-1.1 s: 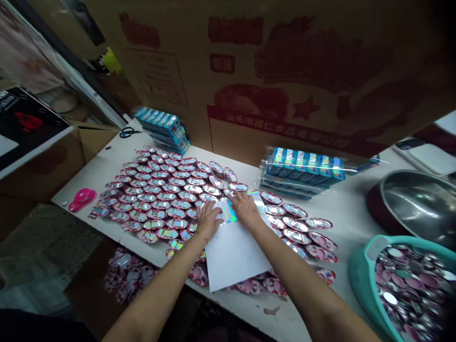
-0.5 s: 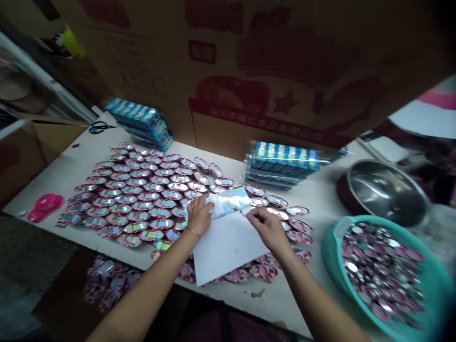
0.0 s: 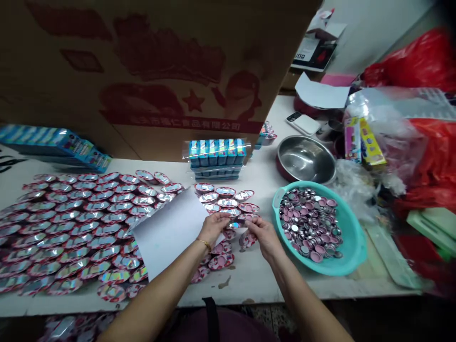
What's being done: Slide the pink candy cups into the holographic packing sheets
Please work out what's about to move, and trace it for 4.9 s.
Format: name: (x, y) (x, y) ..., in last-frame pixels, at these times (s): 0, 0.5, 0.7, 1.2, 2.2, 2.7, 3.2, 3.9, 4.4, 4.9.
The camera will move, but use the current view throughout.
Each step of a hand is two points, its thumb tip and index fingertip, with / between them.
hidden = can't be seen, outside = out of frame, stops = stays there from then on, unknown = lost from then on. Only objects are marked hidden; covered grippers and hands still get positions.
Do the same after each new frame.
white backing sheet with holographic stickers: (170, 233) (170, 233) (170, 233) (170, 233) (185, 241) (180, 249) (173, 252) (191, 241) stops
holographic sticker strip: (236, 224) (249, 208) (248, 207) (251, 206) (248, 211) (248, 211) (248, 211) (248, 211) hidden hidden
holographic sticker strip: hidden hidden hidden hidden hidden hidden (195, 230) (248, 225) (251, 217) (249, 217)
left hand: (232, 217)/(230, 215) (245, 207)/(241, 206) (242, 206)/(241, 203) (242, 205)/(242, 201) (155, 225)/(152, 213) (159, 230)/(155, 220) (182, 223)/(186, 216) (242, 221)/(240, 217) (243, 217)/(240, 211) (241, 217)/(239, 212)
right hand: (247, 222)/(248, 225) (256, 211)/(256, 215) (258, 208)/(257, 211) (260, 206)/(257, 209) (225, 215)/(222, 209) (175, 211)/(169, 209) (207, 227)/(208, 228) (256, 220)/(255, 221) (258, 216)/(255, 217) (255, 216)/(258, 216)

